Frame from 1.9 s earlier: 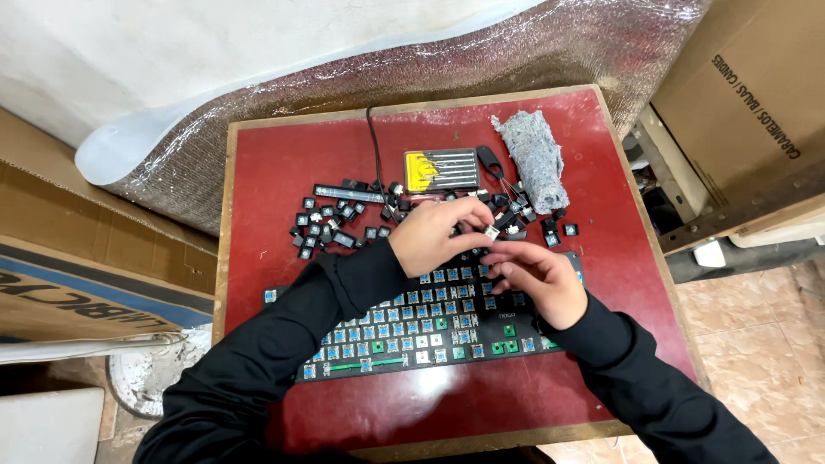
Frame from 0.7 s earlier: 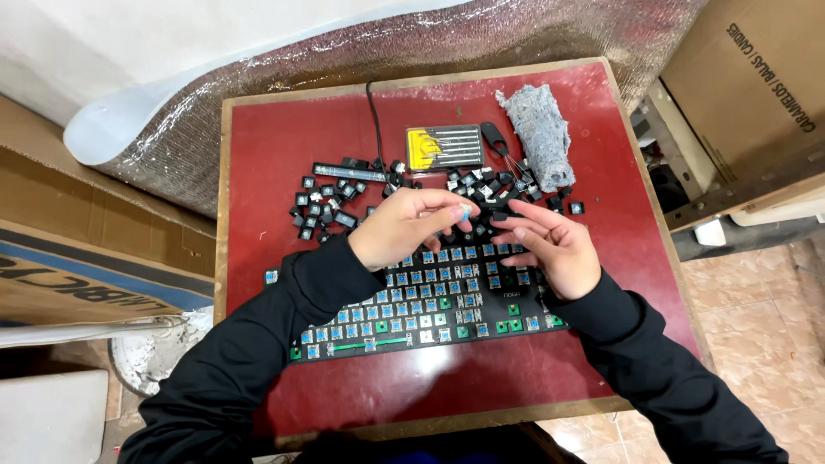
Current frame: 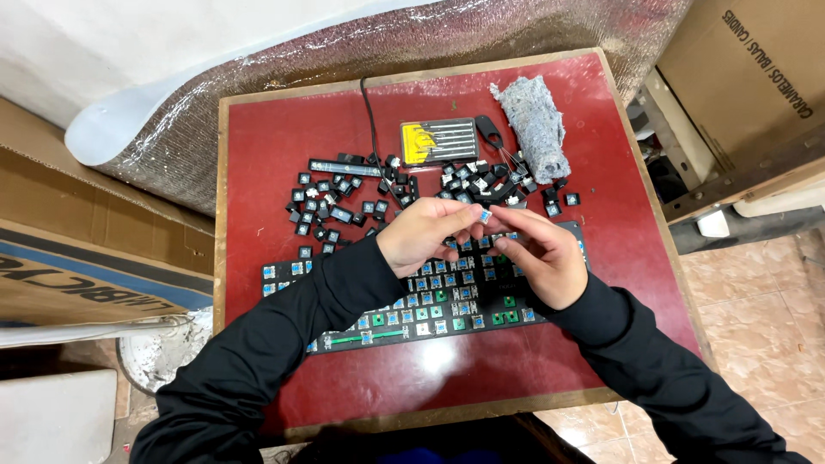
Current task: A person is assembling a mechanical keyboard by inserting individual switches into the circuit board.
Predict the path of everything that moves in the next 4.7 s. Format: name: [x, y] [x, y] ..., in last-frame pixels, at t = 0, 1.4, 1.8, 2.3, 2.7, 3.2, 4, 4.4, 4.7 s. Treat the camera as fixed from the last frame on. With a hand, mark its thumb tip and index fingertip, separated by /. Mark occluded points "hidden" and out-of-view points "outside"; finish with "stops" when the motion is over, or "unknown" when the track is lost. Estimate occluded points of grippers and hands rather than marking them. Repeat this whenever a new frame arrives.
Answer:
blue-stem keyboard switch: [485, 217] [444, 294] [440, 299] [438, 299] hidden hidden hidden [440, 292] [440, 292]
left hand: [479, 208]/[491, 225] [449, 294]/[448, 286] [439, 298]/[437, 294] [442, 297]/[437, 297] [445, 293]/[435, 296] [450, 298]/[438, 296] [442, 297]/[435, 298] [450, 287]/[438, 278] [450, 226]/[448, 204]
right hand: [499, 241]/[494, 213] [475, 280]/[475, 264] [480, 271]/[478, 260] [481, 268]/[479, 262] stops

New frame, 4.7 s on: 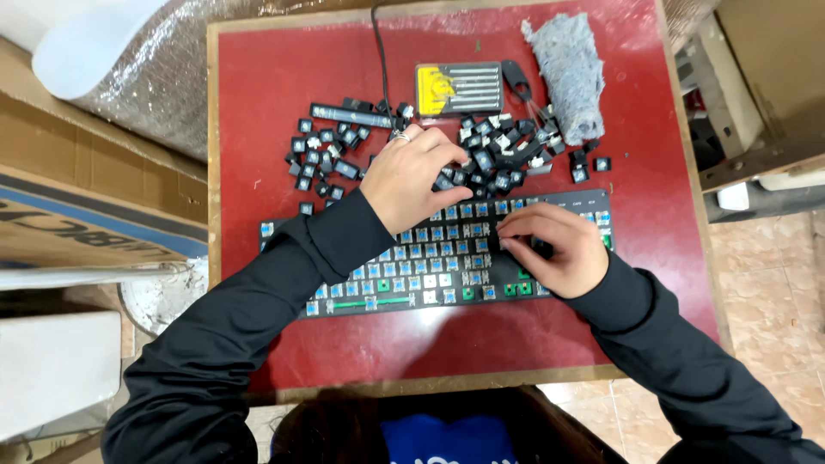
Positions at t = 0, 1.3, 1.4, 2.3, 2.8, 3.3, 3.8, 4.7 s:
blue-stem keyboard switch: hidden [532, 186] [531, 192] [473, 164] [433, 265] [445, 282] stops
left hand: [464, 186]/[464, 161] [527, 188]/[548, 170] [532, 195]/[550, 177] [465, 177]/[479, 153] [430, 264]/[443, 254] [445, 277]/[447, 272] [446, 280]/[443, 271] [446, 277]/[441, 278]
right hand: [501, 234]/[500, 235] [530, 204]/[516, 191] [529, 205]/[516, 196] [519, 195]/[519, 164] [533, 199]/[535, 149] [524, 209]/[519, 176] [520, 212]/[513, 185] [519, 214]/[509, 191]

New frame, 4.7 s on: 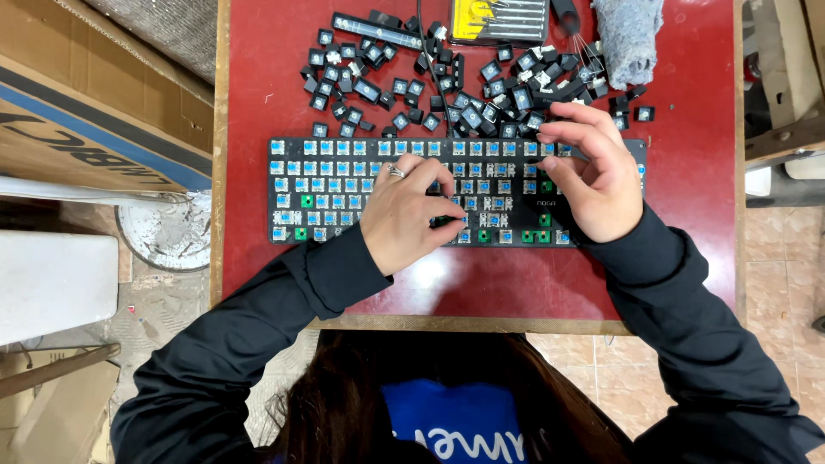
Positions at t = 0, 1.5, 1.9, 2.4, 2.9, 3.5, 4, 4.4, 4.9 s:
blue-stem keyboard switch: [440, 32] [440, 38] [446, 37] [565, 128] [563, 139] [566, 139] [573, 127] [546, 115] [509, 100]
black keycap: [434, 28] hidden hidden [558, 128] [561, 137] [566, 148] [570, 137] [564, 121] [557, 103]
left hand: [462, 220]/[456, 220] [432, 30]/[451, 30] [437, 47]/[447, 41] [560, 121]/[579, 106] [568, 136]/[583, 120] [572, 141]/[579, 137] [577, 131]/[584, 126] [557, 126]/[556, 104] [522, 149]/[505, 134]
right hand: [551, 158]/[544, 131] [550, 162]/[537, 150] [549, 160]/[536, 151] [565, 151]/[552, 126] [563, 156]/[550, 137] [565, 157]/[547, 154] [570, 146]/[550, 147] [552, 120]/[540, 142] [519, 146]/[523, 172]

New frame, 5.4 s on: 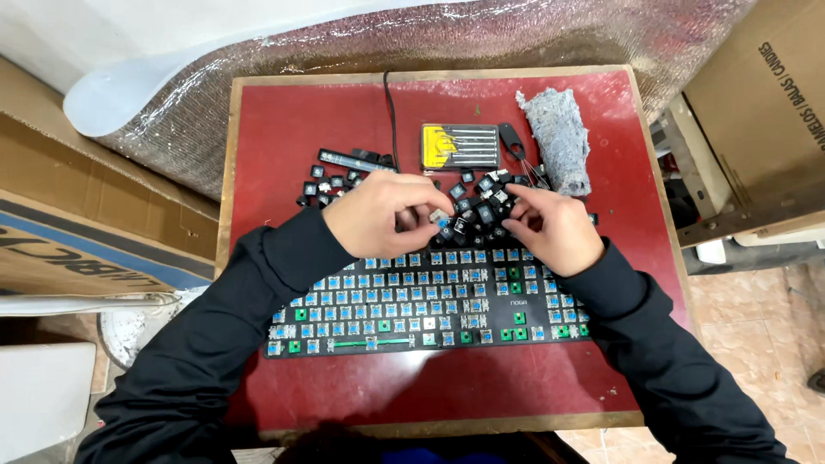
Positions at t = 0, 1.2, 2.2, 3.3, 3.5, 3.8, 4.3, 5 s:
blue-stem keyboard switch: [441, 219] [424, 323] [426, 324] [429, 322] [429, 324] [430, 323] [428, 323] hidden
left hand: [439, 222]/[455, 213] [366, 273]/[369, 246] [360, 273]/[367, 255] stops
right hand: [510, 224]/[508, 195] [432, 327]/[428, 320] [431, 321]/[432, 318] stops

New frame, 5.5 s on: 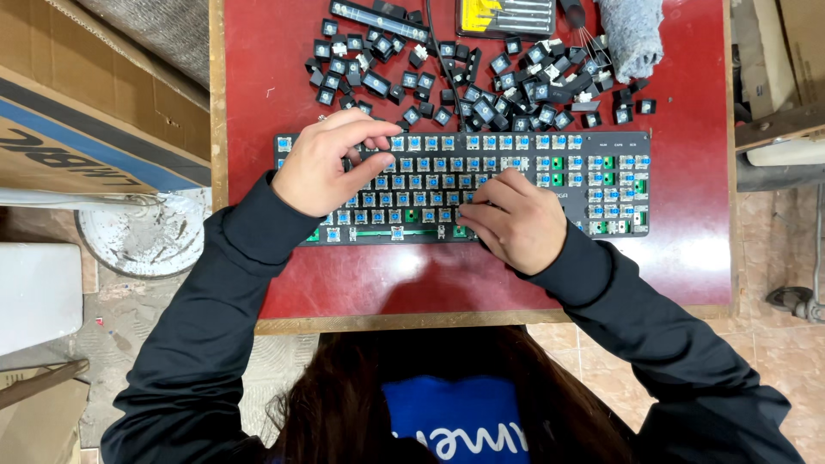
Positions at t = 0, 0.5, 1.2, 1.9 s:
left hand: [389, 152]/[396, 132] [379, 149]/[379, 147] [371, 145]/[377, 145] [447, 77]/[450, 56]
right hand: [460, 213]/[465, 211] [475, 155]/[481, 155] [432, 65]/[418, 45] [442, 102]/[433, 61]

